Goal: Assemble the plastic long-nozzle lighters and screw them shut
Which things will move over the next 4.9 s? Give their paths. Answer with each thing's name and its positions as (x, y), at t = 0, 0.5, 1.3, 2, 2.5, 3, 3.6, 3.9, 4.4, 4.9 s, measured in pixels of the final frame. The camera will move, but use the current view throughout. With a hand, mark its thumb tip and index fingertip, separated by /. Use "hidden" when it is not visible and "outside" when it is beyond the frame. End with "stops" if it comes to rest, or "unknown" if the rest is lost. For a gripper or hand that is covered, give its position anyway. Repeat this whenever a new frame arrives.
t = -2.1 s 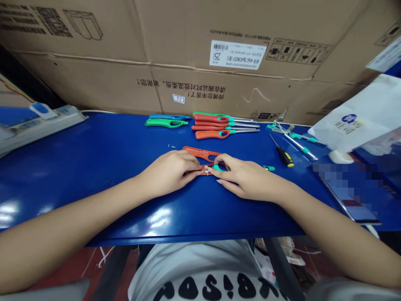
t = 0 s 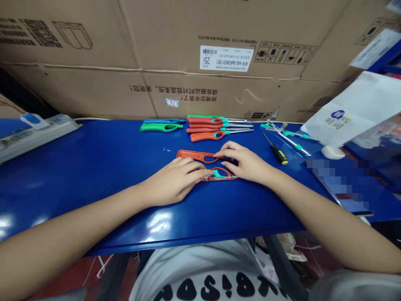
orange long-nozzle lighter: (214, 175) (211, 176) (211, 176) (211, 176) (212, 177) (210, 176) (209, 174) (210, 175) (209, 170) (212, 167)
orange lighter casing half: (198, 156) (207, 155) (207, 173) (207, 175) (208, 175) (206, 176) hidden hidden hidden hidden
left hand: (197, 181)/(212, 175) (193, 163)/(200, 148) (194, 181)/(202, 174) (195, 181)/(203, 173) (196, 182)/(203, 172) (196, 183)/(201, 173) (203, 179)/(198, 175) (204, 180)/(199, 178) (205, 171)/(191, 181) (204, 165)/(202, 179)
right hand: (223, 162)/(215, 160) (221, 157)/(223, 156) (218, 179)/(212, 170) (217, 182)/(213, 172) (217, 182)/(215, 172) (214, 185)/(215, 173) (215, 180)/(209, 174) (214, 181)/(211, 177) (220, 168)/(222, 171) (218, 169)/(216, 168)

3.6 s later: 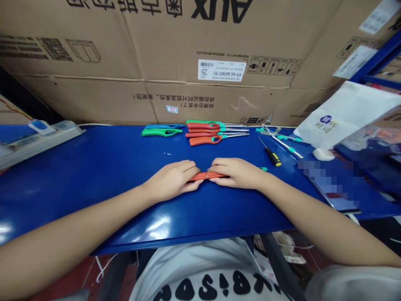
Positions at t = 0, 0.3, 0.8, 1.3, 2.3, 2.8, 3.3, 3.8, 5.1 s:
orange long-nozzle lighter: (207, 176) (208, 177) (207, 172) (210, 169) (209, 171) (207, 169) (208, 173) (212, 182) (212, 184)
black and yellow screwdriver: (271, 156) (271, 156) (271, 156) (271, 156) (271, 156) (271, 156) (271, 156) hidden (199, 158)
left hand: (201, 181)/(197, 177) (203, 182)/(198, 180) (204, 173)/(191, 183) (202, 167)/(201, 180) (197, 178)/(196, 177) (197, 175)/(194, 168) (198, 176)/(200, 172) (199, 178)/(200, 182) (201, 194)/(199, 187)
right hand: (213, 181)/(208, 176) (212, 182)/(209, 179) (218, 170)/(219, 173) (216, 170)/(213, 171) (217, 175)/(224, 177) (221, 173)/(227, 172) (218, 177)/(227, 177) (241, 149)/(248, 149) (194, 158)/(197, 163)

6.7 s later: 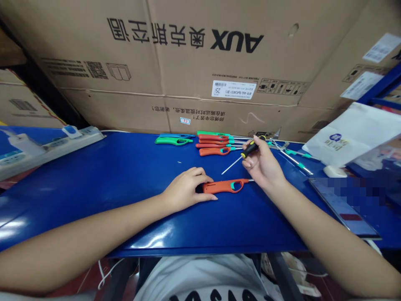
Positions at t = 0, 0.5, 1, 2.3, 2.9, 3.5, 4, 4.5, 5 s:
orange long-nozzle lighter: (224, 186) (225, 190) (228, 191) (232, 190) stops
black and yellow screwdriver: (249, 150) (248, 152) (255, 151) (253, 156) (249, 159) (255, 155) stops
small silver screw: (222, 175) (225, 181) (223, 180) (216, 230) (215, 205) (215, 184) stops
left hand: (217, 200)/(214, 184) (215, 202)/(215, 188) (215, 202)/(219, 188) (216, 206)/(218, 201) (224, 233)/(223, 235) (218, 183)/(213, 187) (218, 182)/(213, 186) (218, 180)/(213, 184) (219, 186)/(219, 187)
right hand: (253, 133)/(250, 145) (242, 143)/(243, 150) (252, 141)/(250, 149) (257, 142)/(250, 153) (253, 143)/(247, 155) (262, 140)/(252, 152) (261, 142)/(252, 151) (261, 148)/(253, 154) (261, 145)/(255, 153)

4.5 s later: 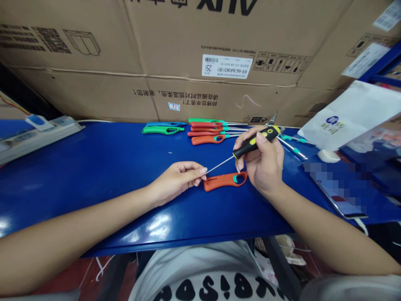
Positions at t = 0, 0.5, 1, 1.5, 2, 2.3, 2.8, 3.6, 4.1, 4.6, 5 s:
black and yellow screwdriver: (252, 143) (253, 141) (250, 144) (247, 151) (240, 151) (236, 155) (236, 156) (226, 153) (232, 158) (224, 158) (220, 154)
small silver screw: (206, 173) (209, 173) (211, 178) (213, 182) (210, 181) (209, 181) (209, 182) hidden hidden hidden hidden
left hand: (210, 171)/(206, 175) (212, 176)/(211, 178) (214, 181)/(213, 183) (215, 191)/(217, 185) (209, 193)/(216, 175) (209, 193)/(216, 177) stops
right hand: (257, 132)/(249, 140) (258, 129)/(250, 138) (254, 134)/(244, 140) (246, 143)/(240, 146) (234, 146)/(234, 148) (227, 157)/(227, 156) (226, 157)/(226, 157) (222, 166)/(217, 133) (219, 166)/(218, 137) (224, 164)/(212, 137) (222, 163)/(212, 132)

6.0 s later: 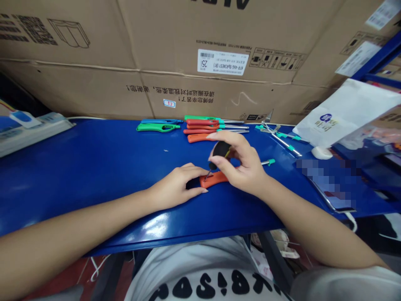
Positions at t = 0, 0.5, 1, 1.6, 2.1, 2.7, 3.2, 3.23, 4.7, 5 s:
black and yellow screwdriver: (219, 154) (222, 161) (216, 160) (223, 169) (220, 155) (219, 160) (218, 159) (217, 160) (216, 161) (217, 158)
right hand: (215, 161)/(208, 141) (222, 162)/(210, 137) (222, 166)/(207, 144) (212, 176)/(207, 156) (223, 160)/(211, 137) (221, 164)/(208, 143) (221, 165)/(206, 147) (219, 166)/(206, 148) (213, 168)/(203, 148) (217, 164)/(204, 143)

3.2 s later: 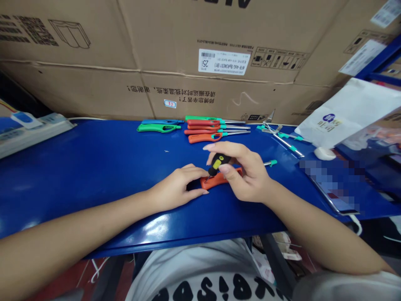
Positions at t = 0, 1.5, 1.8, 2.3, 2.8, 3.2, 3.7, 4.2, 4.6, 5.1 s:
right hand: (221, 168)/(207, 150) (215, 169)/(204, 150) (219, 166)/(205, 144) (213, 165)/(209, 150) (217, 165)/(210, 145) (218, 165)/(204, 144) (218, 163)/(209, 145) (214, 167)/(205, 145) (213, 167)/(204, 147) (215, 165)/(202, 139)

